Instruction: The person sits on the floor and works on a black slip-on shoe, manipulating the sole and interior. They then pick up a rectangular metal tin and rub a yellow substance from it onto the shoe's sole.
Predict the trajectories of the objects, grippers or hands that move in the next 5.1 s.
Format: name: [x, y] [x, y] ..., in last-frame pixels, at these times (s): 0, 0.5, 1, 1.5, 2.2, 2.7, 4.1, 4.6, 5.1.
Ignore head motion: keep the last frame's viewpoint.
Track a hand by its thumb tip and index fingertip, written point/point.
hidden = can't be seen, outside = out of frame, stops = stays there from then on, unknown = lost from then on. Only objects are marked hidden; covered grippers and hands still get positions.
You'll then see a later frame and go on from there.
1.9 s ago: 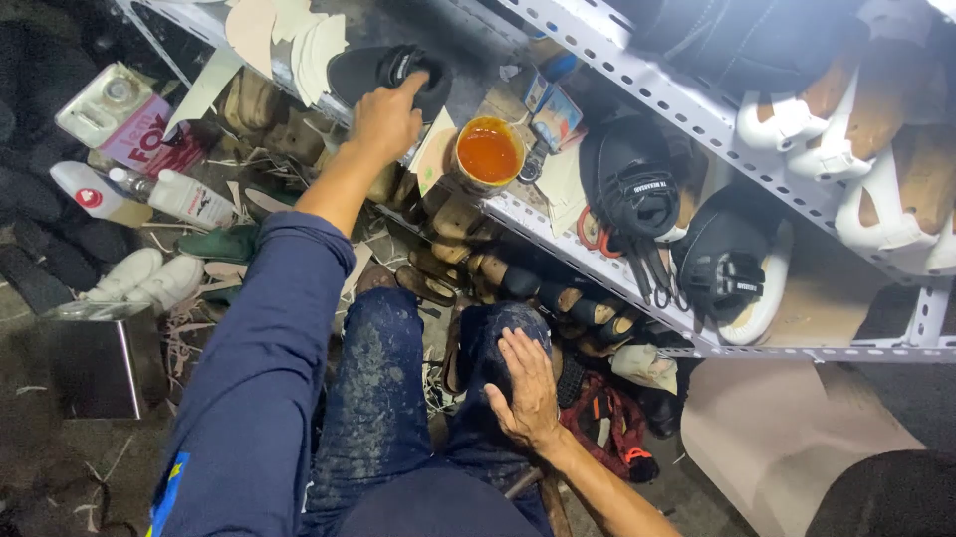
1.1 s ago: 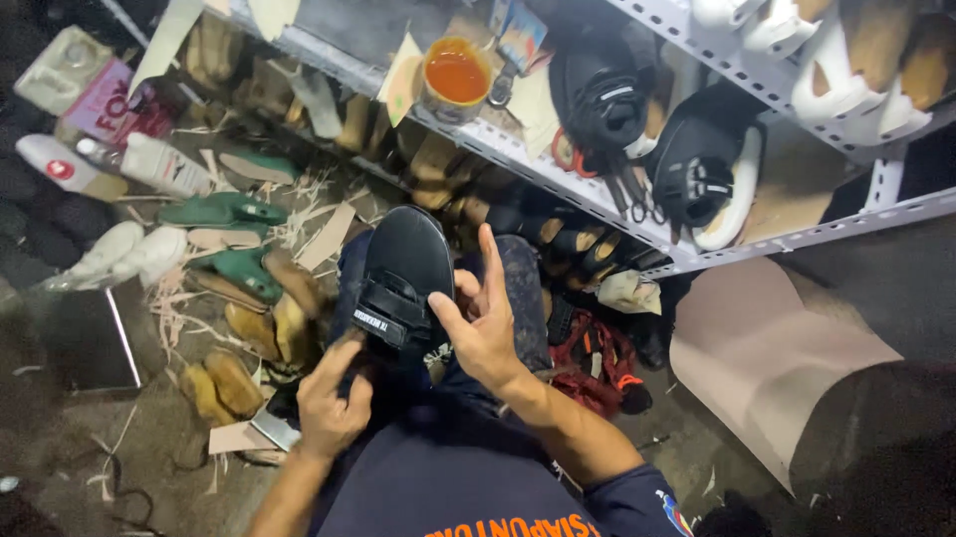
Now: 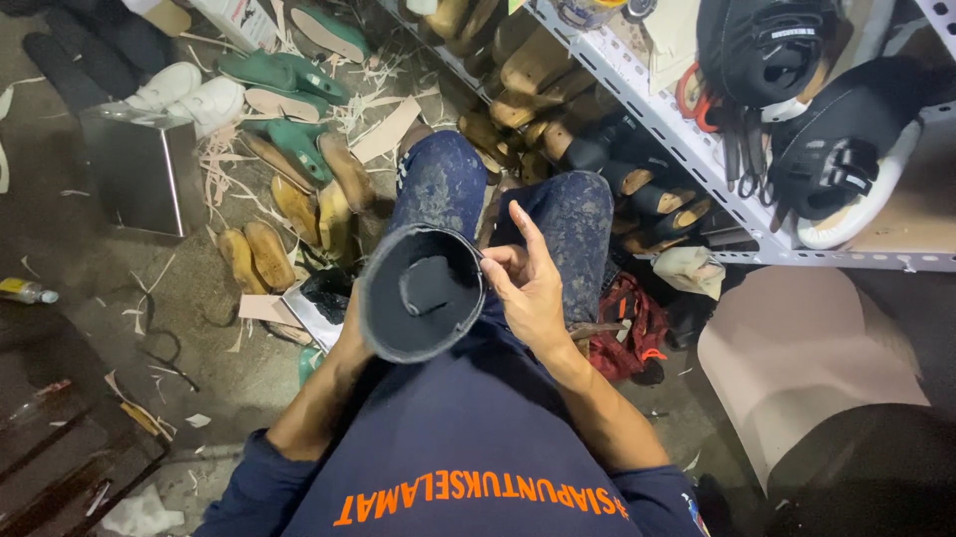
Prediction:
black shoe upper: [421, 294] [437, 303] [394, 295] [386, 293] [392, 304] [402, 300] [426, 307] [345, 231] [332, 210]
left hand: [430, 296]/[421, 280] [443, 300]/[436, 293] [427, 307]/[414, 299] [394, 316]/[383, 309] [402, 308]/[392, 302] [403, 316]/[393, 312] [424, 297]/[419, 293] [408, 293]/[406, 284] [369, 283]/[368, 267]
right hand: [488, 263]/[518, 206] [443, 286]/[466, 229] [480, 247]/[510, 198] [473, 248]/[499, 194] [444, 248]/[453, 198] [452, 244]/[483, 175] [480, 269]/[516, 196] [573, 306]/[628, 270] [571, 307]/[630, 274]

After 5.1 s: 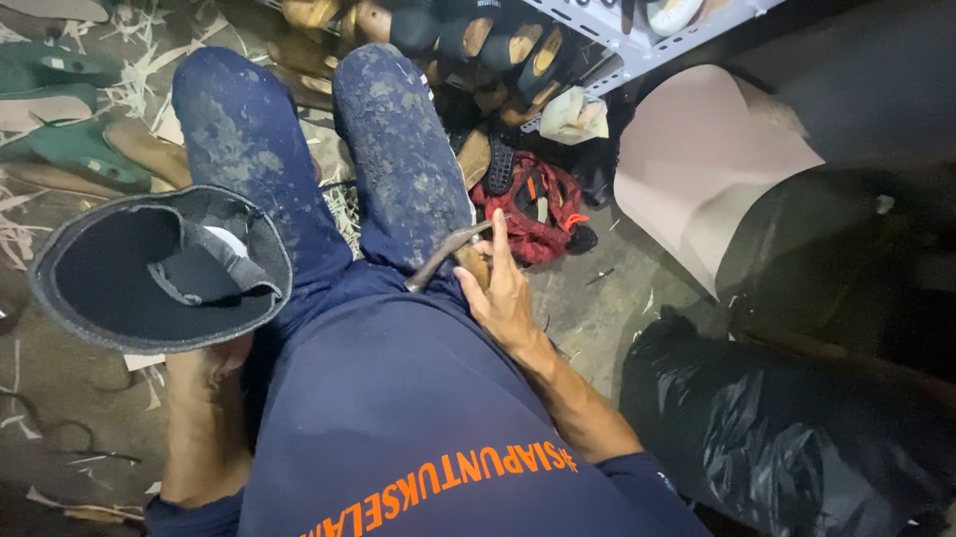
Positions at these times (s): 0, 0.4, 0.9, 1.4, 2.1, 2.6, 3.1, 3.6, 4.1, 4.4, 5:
black shoe upper: [161, 272] [148, 249] [131, 274] [164, 284] [202, 332] [329, 319] [312, 300] [287, 264] [290, 249] [290, 232] [301, 256]
wooden-handled hammer: [469, 263] [468, 307] stops
left hand: [251, 327]/[242, 311] [235, 300]/[219, 273] [217, 285]/[194, 247] [189, 281]/[209, 244] [305, 259]/[307, 236] [329, 285]/[317, 270] [284, 291]/[281, 285] [272, 288]/[272, 279] [281, 284]/[283, 266] [283, 267]/[286, 248] [288, 277]/[287, 256]
right hand: [459, 271]/[500, 214] [506, 207]/[537, 160] [550, 60]/[576, 63] [512, 113]/[532, 74] [492, 173]/[526, 134] [386, 268]/[401, 186] [353, 260]/[347, 172] outside [417, 7]/outside [341, 257]/[304, 216] [346, 269]/[313, 244]

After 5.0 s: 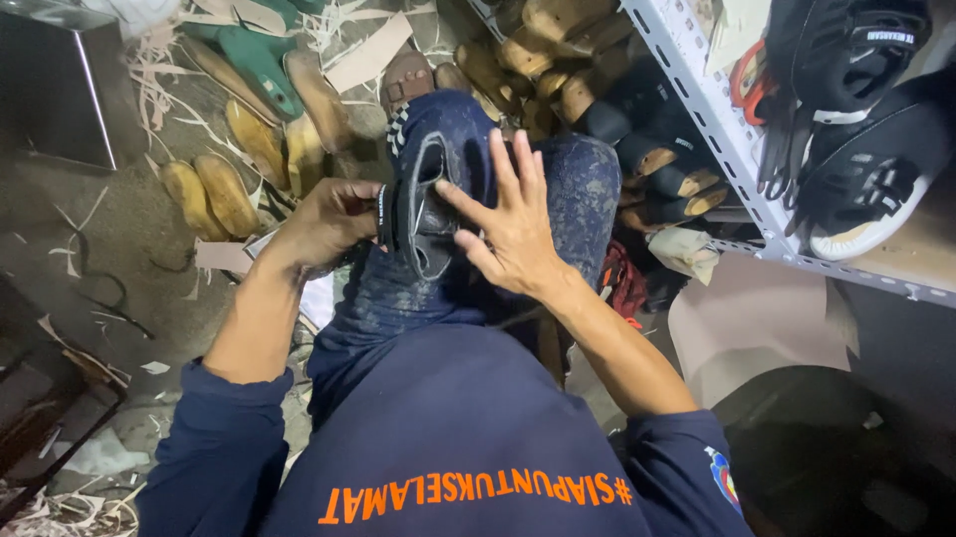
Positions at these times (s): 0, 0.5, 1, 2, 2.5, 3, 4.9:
black shoe upper: [420, 209] [421, 215] [422, 231] [422, 233] [412, 223] [412, 225] [404, 280]
left hand: [398, 222]/[406, 202] [401, 228]/[406, 216] [395, 217]/[398, 196] [403, 212]/[400, 194] [396, 208]/[397, 186] [396, 211]/[396, 189] [353, 255]/[339, 258]
right hand: [456, 244]/[435, 203] [475, 252]/[480, 220] outside [481, 261]/[442, 210] [466, 279]/[428, 220] [475, 259]/[437, 203] unknown

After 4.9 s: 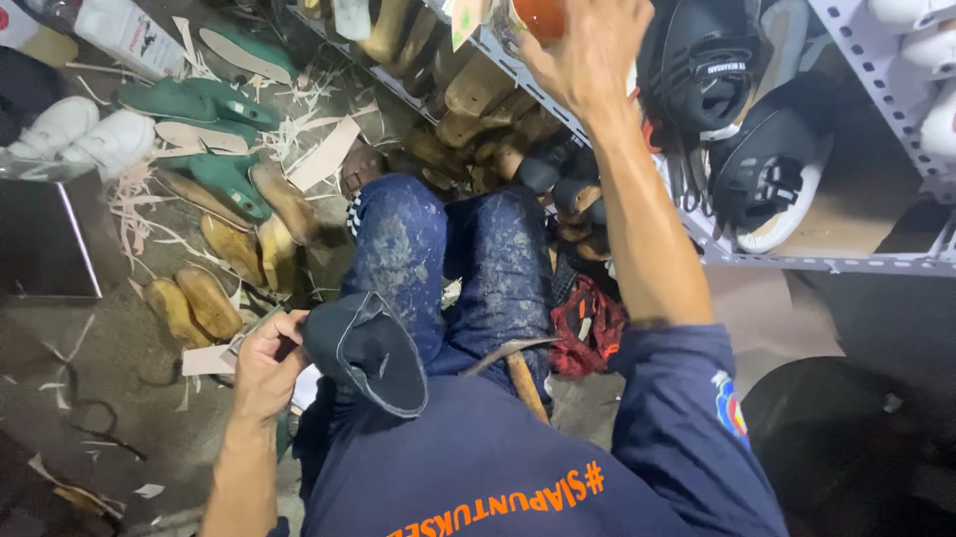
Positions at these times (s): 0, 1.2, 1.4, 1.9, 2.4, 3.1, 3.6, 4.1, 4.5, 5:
black shoe upper: [366, 352] [358, 332] [356, 331] [351, 331] [351, 335] [356, 344] [371, 335] [366, 333] [351, 340] [342, 344]
left hand: [315, 338]/[301, 344] [327, 323]/[320, 325] [326, 319]/[318, 326] [319, 322]/[331, 313] [322, 327]/[318, 325] [319, 325]/[321, 312] [310, 322]/[320, 311] [301, 325]/[317, 290] [306, 282]/[312, 277] [296, 284]/[299, 261]

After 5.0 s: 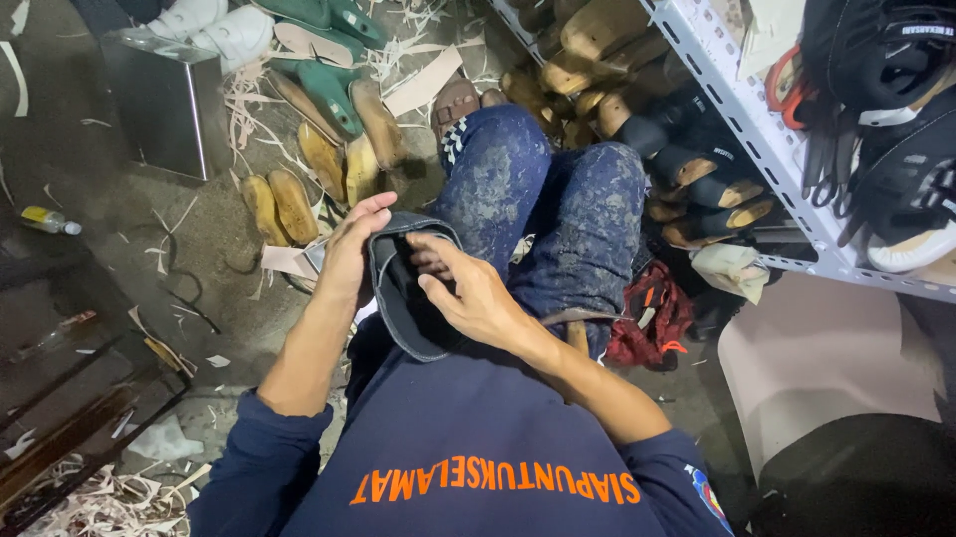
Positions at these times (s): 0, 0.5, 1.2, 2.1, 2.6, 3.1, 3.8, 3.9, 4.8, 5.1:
black shoe upper: [411, 283] [416, 287] [422, 291] [429, 290] [433, 290] [428, 297] [437, 277] [439, 278] [434, 278] [442, 267]
left hand: [381, 215]/[387, 194] [397, 226]/[412, 203] [392, 223]/[412, 199] [396, 222]/[413, 197] [409, 226]/[425, 201] [396, 213]/[425, 213] [409, 213]/[437, 197] [408, 211]/[435, 195] [402, 214]/[425, 201] [411, 219]/[430, 201]
right hand: [422, 275]/[410, 237] [429, 282]/[426, 235] [447, 275]/[418, 253] [461, 270]/[428, 240] [633, 107]/[683, 34] outside [428, 296]/[416, 247] [427, 301]/[415, 256] [435, 289]/[429, 246] [424, 292]/[419, 239]

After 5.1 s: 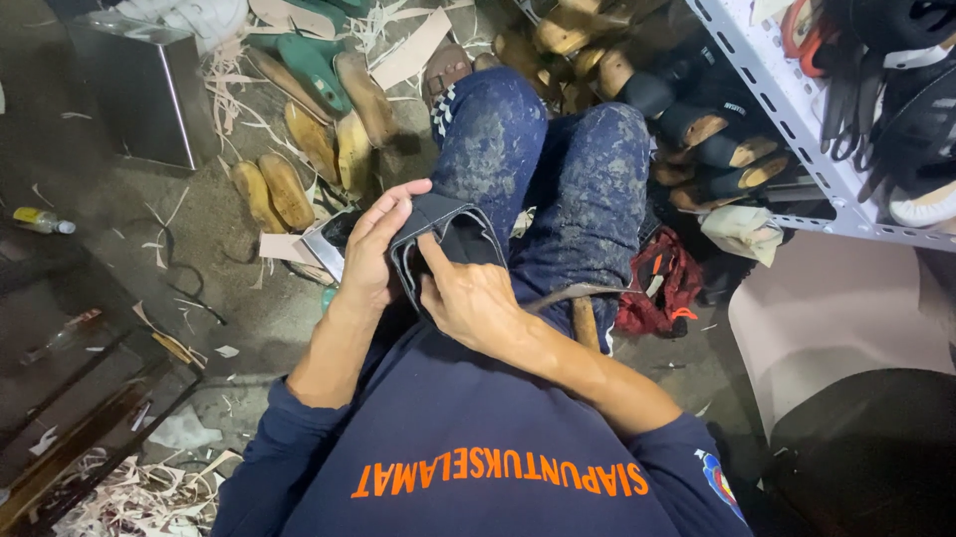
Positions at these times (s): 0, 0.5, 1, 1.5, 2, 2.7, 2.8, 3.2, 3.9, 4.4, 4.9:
black shoe upper: [445, 257] [436, 268] [441, 269] [434, 268] [440, 179] [450, 199] [449, 199] [441, 214] [425, 211] [429, 181] [410, 183]
left hand: [409, 209]/[428, 189] [397, 200]/[415, 186] [411, 198]/[430, 185] [398, 197]/[417, 185] [398, 211]/[389, 163] [436, 256]/[445, 246] [427, 250]/[432, 268] [426, 254]/[440, 266] [350, 172]/[440, 153] [385, 168]/[455, 185] [389, 165]/[430, 151]
right hand: [428, 284]/[419, 230] [445, 280]/[427, 250] [456, 258]/[432, 224] [464, 266]/[437, 230] [498, 201]/[562, 136] [462, 231]/[474, 185] [458, 226]/[476, 175] [458, 233]/[489, 170] [449, 216]/[530, 147] [441, 273]/[479, 174] [662, 1]/outside

